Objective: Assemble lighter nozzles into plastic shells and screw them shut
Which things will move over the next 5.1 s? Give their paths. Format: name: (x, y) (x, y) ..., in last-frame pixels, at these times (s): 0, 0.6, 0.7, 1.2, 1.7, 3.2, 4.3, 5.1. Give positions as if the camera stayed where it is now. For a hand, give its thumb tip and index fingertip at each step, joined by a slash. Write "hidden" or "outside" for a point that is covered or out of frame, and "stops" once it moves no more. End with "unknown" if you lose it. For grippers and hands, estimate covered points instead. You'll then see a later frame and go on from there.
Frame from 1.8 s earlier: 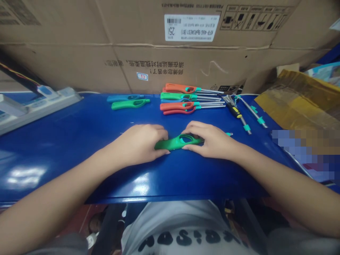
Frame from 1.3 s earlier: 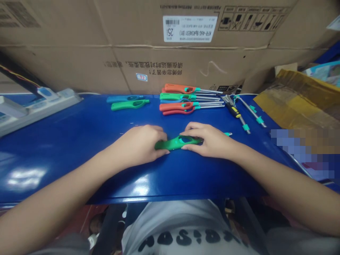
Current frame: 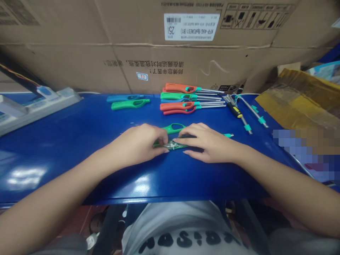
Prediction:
green lighter body with metal nozzle: (173, 146) (173, 146) (173, 146) (173, 146) (172, 146) (175, 145) (180, 144) (179, 145)
left hand: (165, 149)/(164, 146) (167, 149)/(166, 147) (167, 149)/(166, 148) (166, 147)/(165, 149) (162, 147)/(162, 155) (164, 143)/(168, 142) (173, 145)/(176, 144) (174, 149)/(173, 147)
right hand: (186, 153)/(174, 143) (186, 153)/(170, 143) (186, 153)/(171, 141) (186, 152)/(172, 144) (185, 160)/(168, 149) (186, 149)/(173, 138) (187, 147)/(175, 133) (187, 148)/(174, 138)

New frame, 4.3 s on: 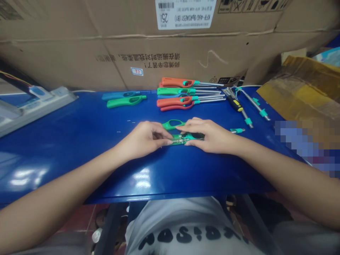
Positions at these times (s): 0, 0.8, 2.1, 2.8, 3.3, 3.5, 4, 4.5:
green lighter shell cover half: (168, 125) (168, 125) (168, 125) (166, 126) (163, 118) (175, 123) (178, 134) (176, 136)
left hand: (171, 142)/(174, 141) (172, 146)/(171, 144) (174, 142)/(172, 135) (155, 133)/(159, 122) (154, 125)/(155, 118) (164, 131)/(167, 122) (166, 142)/(173, 135) (163, 144)/(169, 138)
right hand: (185, 144)/(173, 130) (185, 145)/(172, 135) (201, 139)/(201, 138) (206, 141)/(203, 135) (200, 135)/(193, 124) (193, 131)/(185, 106) (190, 140)/(184, 130) (186, 143)/(181, 132)

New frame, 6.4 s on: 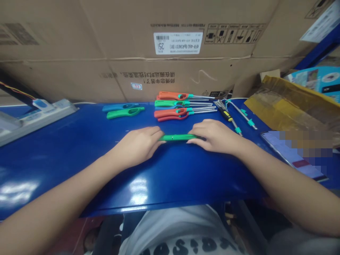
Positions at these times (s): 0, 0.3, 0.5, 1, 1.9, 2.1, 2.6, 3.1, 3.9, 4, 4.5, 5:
green lighter shell cover half: (175, 136) (175, 134) (173, 140) (172, 142) (178, 142) (179, 141) (173, 134) (174, 128) (166, 128) stops
green lighter body with metal nozzle: (175, 140) (175, 138) (173, 143) (173, 146) (181, 148) (181, 148) (176, 145) (173, 145) (173, 146) (173, 146) (173, 147) (174, 150)
left hand: (163, 142)/(161, 139) (163, 142)/(163, 138) (166, 147)/(167, 141) (170, 150)/(170, 142) (175, 156)/(173, 144) (177, 152)/(174, 144) (170, 147)/(169, 133) (165, 135)/(167, 131) (173, 149)/(179, 141) (173, 149)/(178, 141) (173, 149)/(178, 142) (174, 155)/(175, 150)
right hand: (189, 142)/(189, 139) (188, 140)/(190, 136) (188, 143)/(187, 138) (188, 143)/(188, 142) (201, 145)/(201, 142) (199, 145)/(203, 146) (197, 144)/(204, 148) (196, 147)/(200, 147) (194, 147)/(198, 151) (195, 146)/(199, 152) (197, 148)/(199, 153) (188, 149)/(189, 148)

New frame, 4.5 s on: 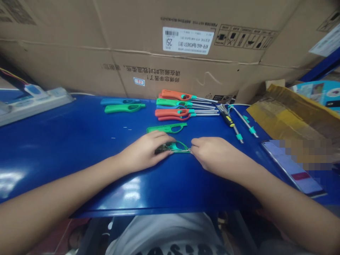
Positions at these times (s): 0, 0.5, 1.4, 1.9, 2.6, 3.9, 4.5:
left hand: (172, 151)/(178, 144) (173, 157)/(174, 152) (171, 156)/(173, 153) (172, 154)/(174, 153) (163, 158)/(170, 147) (165, 156)/(168, 153) (164, 155)/(166, 155)
right hand: (197, 152)/(198, 157) (188, 153)/(189, 151) (185, 157)/(187, 159) (184, 155)/(186, 157) (193, 148)/(192, 149) (185, 155)/(184, 156) (185, 154)/(185, 154)

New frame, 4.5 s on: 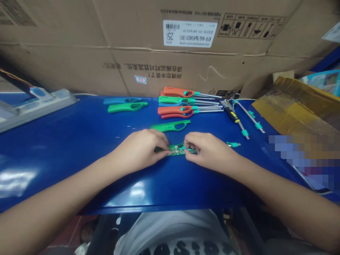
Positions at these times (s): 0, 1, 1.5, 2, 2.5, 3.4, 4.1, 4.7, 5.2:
green lighter shell cover half: (170, 126) (170, 127) (172, 123) (184, 137) (184, 141) (179, 147) (180, 147) (181, 143) (183, 134)
green lighter body with metal nozzle: (175, 150) (179, 150) (179, 149) (180, 150) (181, 152) (178, 152) (179, 152) (181, 147) (183, 137)
left hand: (169, 153)/(170, 153) (162, 135)/(164, 126) (162, 128)/(164, 124) (176, 141)/(175, 141) (173, 146)/(177, 138) (165, 154)/(168, 149) (166, 154)/(168, 149) (174, 148)/(169, 146) (171, 140)/(170, 133)
right hand: (190, 152)/(190, 152) (199, 141)/(201, 144) (206, 149)/(208, 149) (196, 144)/(188, 126) (194, 150)/(189, 138) (187, 158)/(183, 144) (188, 157)/(182, 144) (187, 148)/(186, 146) (195, 137)/(196, 137)

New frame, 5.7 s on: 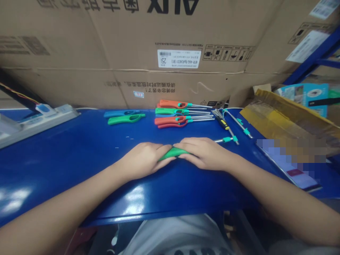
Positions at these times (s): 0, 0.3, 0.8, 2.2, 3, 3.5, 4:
green lighter shell cover half: (173, 151) (174, 151) (174, 148) (173, 150) (178, 148) (184, 151) (179, 153)
green lighter body with metal nozzle: (173, 154) (174, 154) (174, 152) (173, 153) (178, 153) (184, 155) (179, 156)
black and yellow screwdriver: (224, 123) (224, 123) (224, 123) (224, 123) (223, 124) (179, 119) (154, 126)
left hand: (173, 159)/(171, 152) (172, 159)/(168, 155) (166, 154)/(165, 151) (167, 156)/(168, 152) (167, 155)/(169, 148) (172, 160)/(175, 151) (173, 162)/(176, 152)
right hand: (181, 159)/(175, 152) (182, 156)/(177, 151) (183, 154)/(186, 148) (185, 153)/(185, 153) (218, 125)/(219, 118) (180, 114)/(178, 116) (155, 121)/(154, 125)

